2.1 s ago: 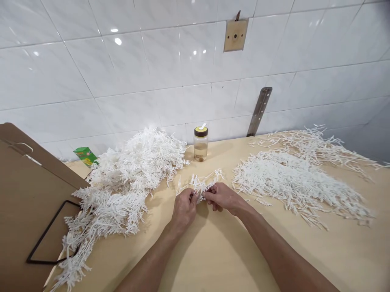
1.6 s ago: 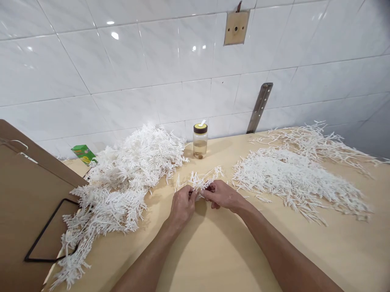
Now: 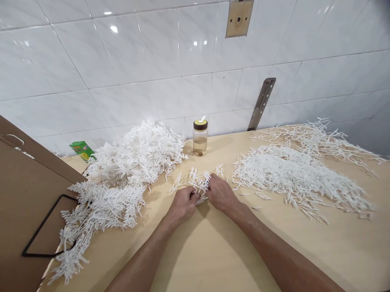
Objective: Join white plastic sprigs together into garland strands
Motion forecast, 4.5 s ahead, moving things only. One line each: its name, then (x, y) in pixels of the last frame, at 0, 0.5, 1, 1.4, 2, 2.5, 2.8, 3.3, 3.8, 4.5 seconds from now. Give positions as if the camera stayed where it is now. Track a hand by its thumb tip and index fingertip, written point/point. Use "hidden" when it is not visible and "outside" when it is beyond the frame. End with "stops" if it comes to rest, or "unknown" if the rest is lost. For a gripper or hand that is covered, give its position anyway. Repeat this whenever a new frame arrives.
left hand: (197, 194)/(195, 201) (196, 187)/(193, 196) (196, 187)/(195, 194) (196, 188)/(196, 194) (196, 189)/(196, 195) (196, 191)/(194, 197) (198, 189)/(194, 196) (198, 190)/(196, 192) (197, 183)/(195, 191) (201, 189)/(197, 192)
right hand: (210, 188)/(207, 189) (201, 190)/(206, 195) (199, 195)/(206, 199) (200, 194)/(206, 199) (201, 193)/(206, 199) (202, 188)/(204, 192) (221, 177)/(219, 177) (209, 178)/(205, 179) (202, 189)/(201, 193) (203, 188)/(202, 192)

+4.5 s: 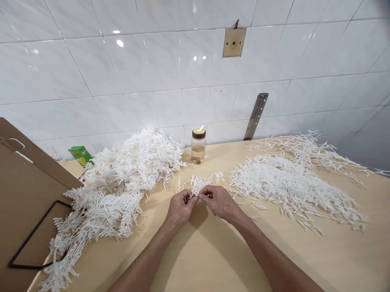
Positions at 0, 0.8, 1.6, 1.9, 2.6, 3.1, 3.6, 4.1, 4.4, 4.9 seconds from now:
left hand: (200, 197)/(196, 200) (196, 195)/(193, 202) (192, 190)/(190, 199) (195, 191)/(193, 200) (194, 191)/(192, 200) (192, 191)/(189, 199) (190, 187)/(187, 198) (192, 188)/(189, 198) (194, 189)/(191, 198) (185, 186)/(184, 195)
right hand: (202, 196)/(200, 200) (200, 203)/(203, 206) (237, 175)/(235, 173) (194, 198)/(196, 202) (194, 198)/(199, 205) (195, 202)/(198, 204) (210, 190)/(213, 191) (202, 194)/(201, 193) (196, 198)/(197, 205) (198, 199)/(200, 201)

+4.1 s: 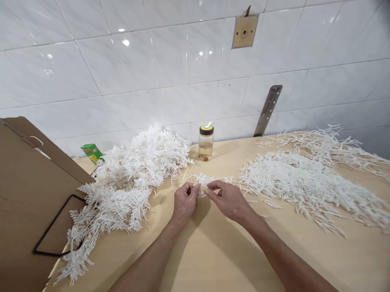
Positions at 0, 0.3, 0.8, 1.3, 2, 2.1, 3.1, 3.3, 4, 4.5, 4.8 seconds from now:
white plastic branched sprig: (201, 182) (202, 181) (197, 181) (199, 180) (197, 178) (197, 178) (204, 184) (205, 185) (198, 185) stops
left hand: (199, 184)/(196, 195) (201, 185)/(198, 194) (192, 182)/(191, 191) (195, 182)/(193, 191) (193, 181)/(191, 191) (193, 181)/(191, 190) (206, 184)/(207, 196) (207, 186)/(205, 197) (210, 189)/(210, 198) (207, 191)/(206, 196) (204, 189)/(205, 192)
right hand: (209, 190)/(208, 189) (203, 194)/(204, 201) (205, 196)/(207, 197) (241, 172)/(242, 174) (196, 203)/(194, 209) (196, 205)/(194, 210) (212, 188)/(211, 187) (213, 189)/(212, 186) (210, 190)/(211, 191) (212, 185)/(212, 188) (210, 188)/(208, 194)

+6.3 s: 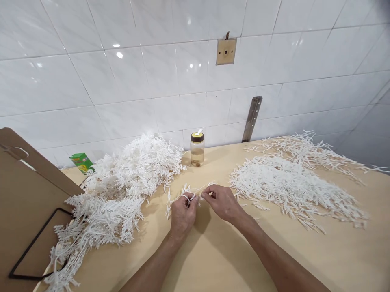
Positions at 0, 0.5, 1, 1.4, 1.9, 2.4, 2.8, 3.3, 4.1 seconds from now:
left hand: (198, 197)/(198, 202) (196, 195)/(194, 203) (196, 194)/(196, 201) (195, 197)/(194, 205) (194, 192)/(193, 199) (194, 192)/(194, 201) (195, 193)/(194, 203) (196, 197)/(196, 203) (194, 192)/(190, 203)
right hand: (206, 194)/(204, 199) (234, 179)/(231, 179) (200, 196)/(201, 202) (202, 194)/(202, 199) (248, 177)/(246, 173) (197, 195)/(199, 202) (201, 195)/(201, 200) (203, 197)/(202, 200) (194, 198)/(194, 198)

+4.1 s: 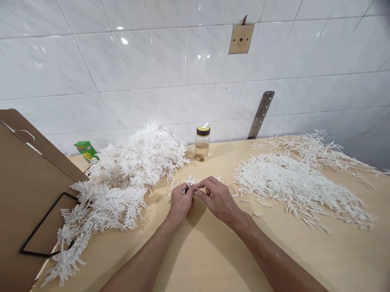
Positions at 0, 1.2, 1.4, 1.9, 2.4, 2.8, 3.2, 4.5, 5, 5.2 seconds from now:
right hand: (198, 191)/(197, 190) (197, 188)/(203, 197) (198, 192)/(203, 197) (202, 192)/(202, 195) (203, 192)/(202, 194) (202, 192)/(200, 195) (221, 178)/(220, 180) (202, 189)/(201, 192) (200, 191)/(199, 192) (198, 191)/(199, 193)

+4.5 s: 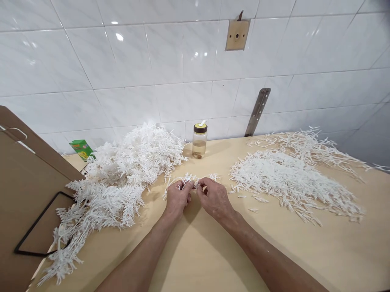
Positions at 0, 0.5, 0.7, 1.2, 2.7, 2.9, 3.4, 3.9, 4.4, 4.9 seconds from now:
left hand: (194, 180)/(192, 189) (193, 183)/(191, 193) (193, 181)/(191, 190) (194, 181)/(191, 190) (192, 181)/(192, 188) (191, 181)/(191, 188) (194, 182)/(193, 191) (196, 184)/(192, 192) (195, 184)/(192, 192) (188, 175)/(195, 183)
right hand: (199, 186)/(198, 189) (197, 188)/(196, 189) (195, 188)/(196, 190) (196, 187)/(196, 189) (200, 189)/(201, 188) (223, 173)/(225, 172) (198, 187)/(197, 184) (197, 187)/(193, 188) (197, 188)/(195, 191) (222, 172)/(222, 172)

